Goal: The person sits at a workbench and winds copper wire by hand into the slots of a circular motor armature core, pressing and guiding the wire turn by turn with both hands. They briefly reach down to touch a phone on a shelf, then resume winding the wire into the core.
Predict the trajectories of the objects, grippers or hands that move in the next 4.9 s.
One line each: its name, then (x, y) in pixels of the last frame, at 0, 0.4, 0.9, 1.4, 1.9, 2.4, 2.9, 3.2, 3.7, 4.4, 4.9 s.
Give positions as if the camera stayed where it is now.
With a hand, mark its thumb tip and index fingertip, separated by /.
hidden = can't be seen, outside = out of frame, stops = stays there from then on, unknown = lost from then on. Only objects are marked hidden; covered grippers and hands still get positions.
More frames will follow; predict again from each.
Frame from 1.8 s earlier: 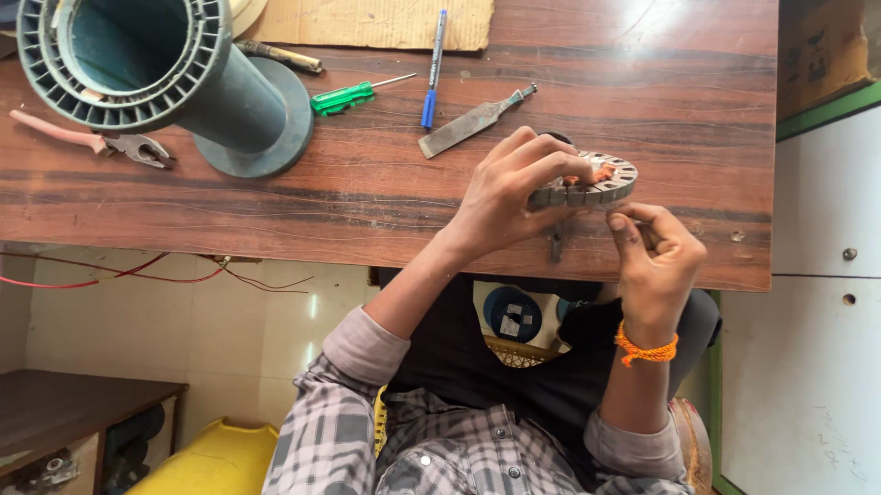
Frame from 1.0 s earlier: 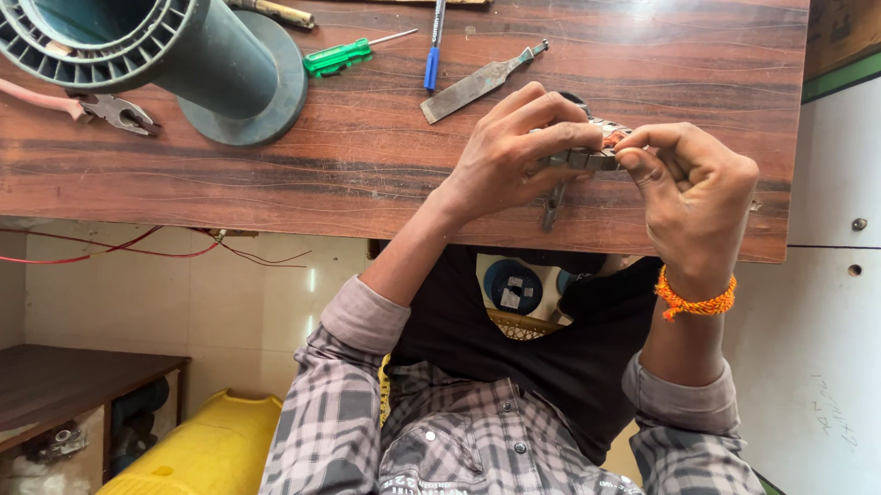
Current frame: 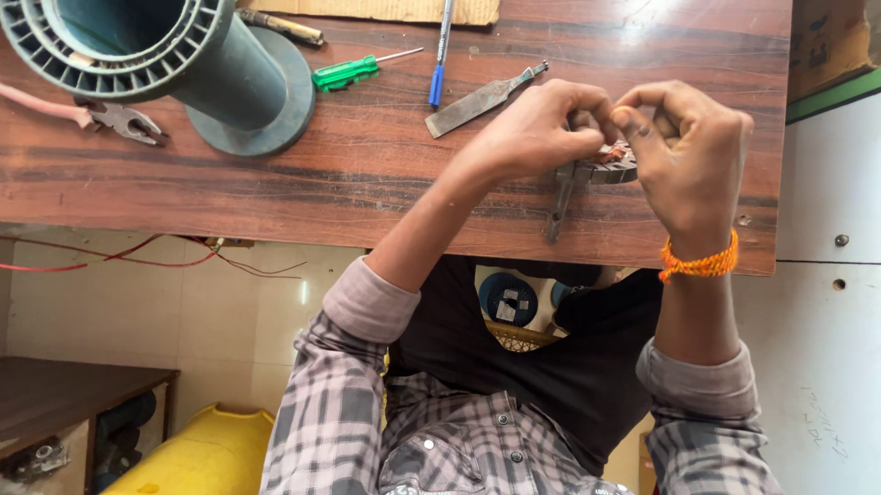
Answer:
circular slotted motor armature core: (602, 161) (575, 159) (581, 161) (601, 165) (595, 159) (595, 161) (598, 160) (592, 162) (584, 158) (593, 158) (596, 160)
thin copper wire strand: (611, 121) (584, 168) (570, 188) (616, 191) (621, 196) (613, 190) (602, 125) (608, 143) (573, 176) (604, 190) (623, 196)
left hand: (601, 139)/(611, 131) (578, 158)/(582, 150) (577, 152)/(579, 152) (608, 201)/(617, 151) (589, 190)/(603, 147) (582, 181)/(601, 147) (610, 138)/(600, 72) (602, 140)/(609, 138) (584, 151)/(595, 144) (586, 169)/(591, 133) (588, 188)/(601, 152)
right hand: (622, 106)/(624, 101) (592, 175)/(600, 161) (568, 208)/(574, 209) (619, 190)/(628, 183) (636, 193)/(647, 196) (620, 177)/(632, 176) (615, 106)/(617, 102) (621, 136)/(631, 136) (568, 197)/(575, 196) (613, 196)/(616, 190) (640, 203)/(644, 206)

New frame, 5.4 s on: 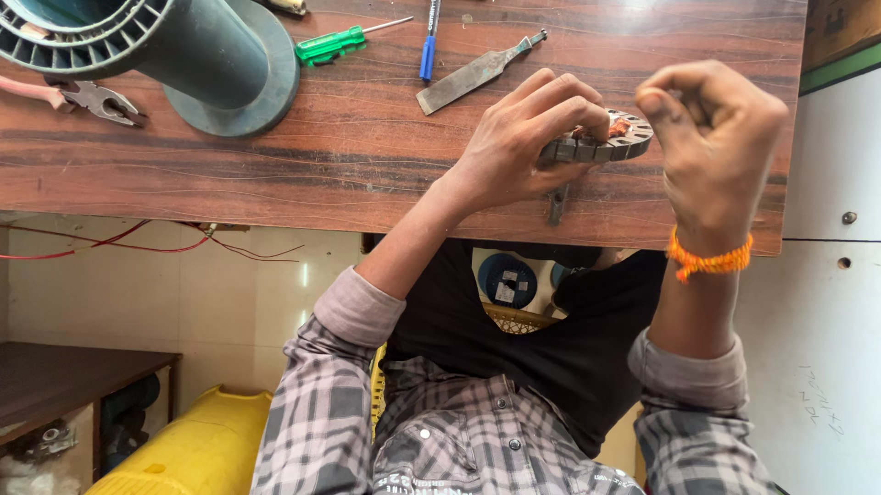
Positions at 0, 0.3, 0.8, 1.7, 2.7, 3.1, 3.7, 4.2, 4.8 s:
circular slotted motor armature core: (596, 138) (599, 138) (582, 136) (599, 128) (593, 130) (592, 130) (588, 120) (583, 137) (589, 134)
thin copper wire strand: (632, 107) (611, 87) (585, 140) (604, 188) (616, 168) (616, 183) (614, 97) (608, 123) (608, 152)
left hand: (599, 169)/(600, 127) (612, 106)/(614, 58) (575, 125)/(587, 123) (586, 191)/(595, 123) (574, 177)/(593, 119) (586, 175)/(587, 123) (597, 161)/(587, 113) (594, 122)/(598, 117) (579, 129)/(589, 123)
right hand: (643, 90)/(651, 93) (620, 65)/(629, 64) (593, 149)/(603, 150) (606, 192)/(614, 187) (622, 164)/(641, 167) (621, 175)/(638, 181) (617, 76)/(629, 78) (627, 116)/(639, 111) (640, 166)/(651, 152)

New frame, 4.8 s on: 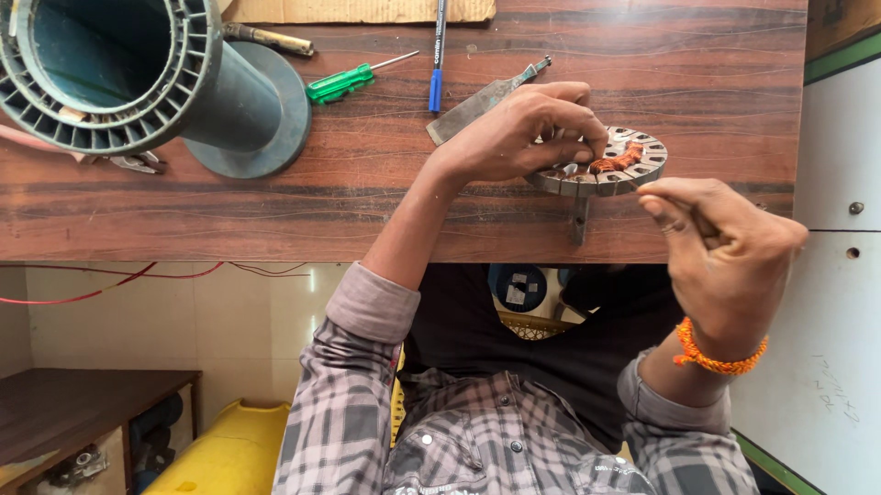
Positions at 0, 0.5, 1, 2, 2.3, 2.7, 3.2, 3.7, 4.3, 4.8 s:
thin copper wire strand: (619, 180) (598, 207) (584, 189) (617, 201) (609, 192) (620, 210) (611, 200) (601, 191) (575, 208) hidden
left hand: (589, 157)/(598, 150) (585, 158)/(596, 150) (583, 159)/(594, 150) (589, 184)/(604, 153) (588, 186)/(600, 157) (594, 182)/(606, 156) (629, 153)/(617, 118) (593, 153)/(601, 143) (594, 147)/(599, 138) (608, 193)/(610, 152)
right hand: (652, 196)/(663, 184) (620, 220)/(621, 212) (609, 224)/(604, 208) (631, 208)/(634, 203) (629, 198)/(627, 190) (647, 228)/(636, 201) (735, 107)/(682, 72) (622, 228)/(612, 243) (571, 244)/(559, 252) (677, 237)/(654, 240)

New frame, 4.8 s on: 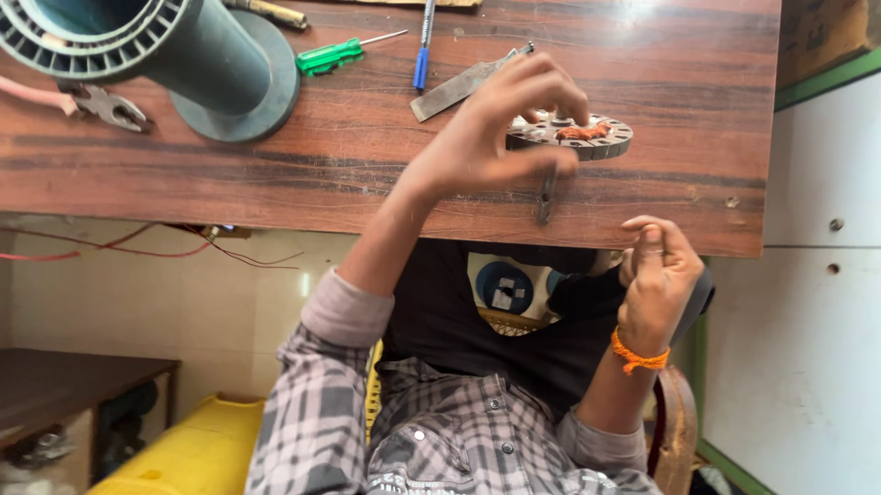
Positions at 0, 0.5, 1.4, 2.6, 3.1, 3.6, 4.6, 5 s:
thin copper wire strand: hidden hidden (582, 189) (602, 114) (589, 149) (554, 178) (627, 176) (618, 176)
left hand: (577, 163)/(580, 123) (558, 184)/(569, 133) (548, 166)/(579, 130) (593, 129)/(584, 105) (573, 126)/(579, 121) (567, 138)/(573, 123) (576, 164)/(584, 126) (576, 170)/(581, 127)
right hand: (650, 223)/(628, 226) (587, 199)/(598, 185) (589, 190)/(595, 189) (617, 114)/(606, 103) (612, 164)/(615, 164) (562, 204)/(562, 204) (658, 180)/(652, 178) (651, 174)/(640, 174)

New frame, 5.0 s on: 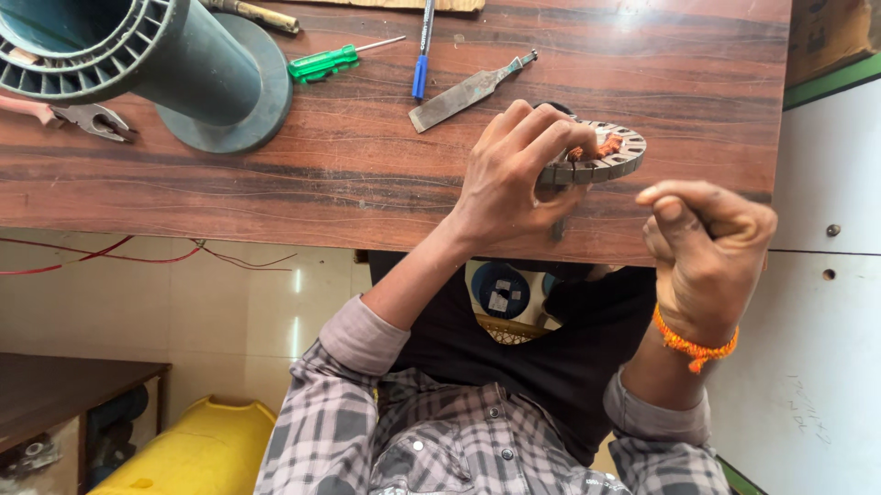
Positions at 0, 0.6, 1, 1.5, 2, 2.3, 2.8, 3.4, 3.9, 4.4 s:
thin copper wire strand: (626, 197) (608, 89) (593, 100) (575, 168) (580, 194) (573, 192) (588, 198) (635, 199) (629, 178) (638, 190)
left hand: (581, 187)/(588, 145) (593, 195)/(584, 143) (595, 124)/(601, 118) (572, 149)/(575, 136) (566, 144)/(574, 139) (577, 137)/(576, 125) (580, 148)/(581, 136) (582, 179)/(594, 149) (573, 185)/(588, 147) (573, 184)/(588, 148)
right hand: (662, 196)/(649, 195) (629, 58)/(620, 62) (601, 68)/(610, 70) (581, 186)/(590, 182) (594, 204)/(598, 207) (577, 207)/(583, 208) (607, 211)/(611, 214) (675, 216)/(675, 220) (638, 174)/(647, 174) (654, 182)/(663, 177)

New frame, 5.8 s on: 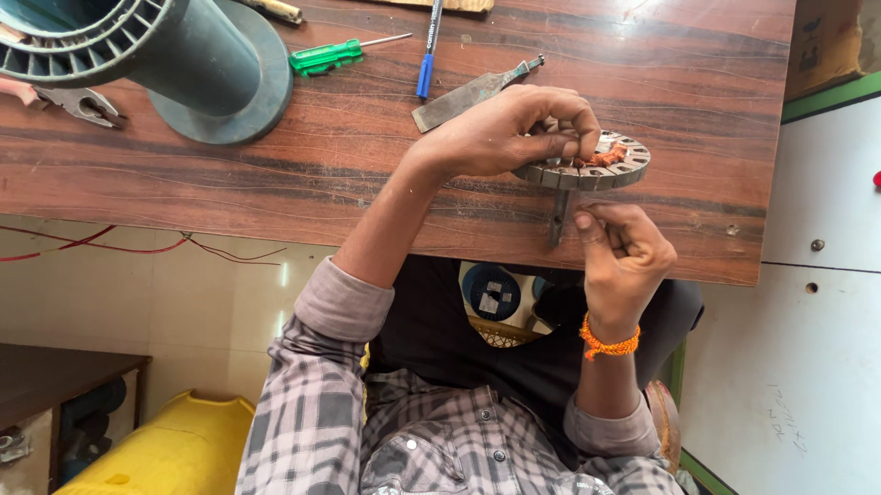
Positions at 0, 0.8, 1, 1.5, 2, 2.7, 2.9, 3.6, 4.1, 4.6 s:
circular slotted motor armature core: (585, 159) (604, 162) (601, 163) (595, 167) (593, 170) (577, 168) (578, 166) (596, 169) stops
thin copper wire strand: (577, 190) (638, 180) (643, 200) (610, 199) (612, 142) (597, 170) (569, 187) (612, 200) (619, 200) (628, 178)
left hand: (576, 158)/(586, 149) (607, 204)/(612, 151) (595, 190)/(611, 148) (571, 189)/(604, 157) (595, 204)/(598, 150) (579, 161)/(590, 154) (577, 156)/(594, 148) (596, 218)/(600, 159) (582, 197)/(600, 163) (588, 195)/(600, 159)
right hand: (577, 210)/(587, 216) (642, 182)/(646, 180) (664, 201)/(665, 206) (619, 197)/(625, 200) (617, 122)/(623, 130) (608, 182)/(622, 179) (565, 212)/(577, 209) (617, 191)/(625, 182) (626, 194)/(636, 199) (632, 165)/(645, 162)

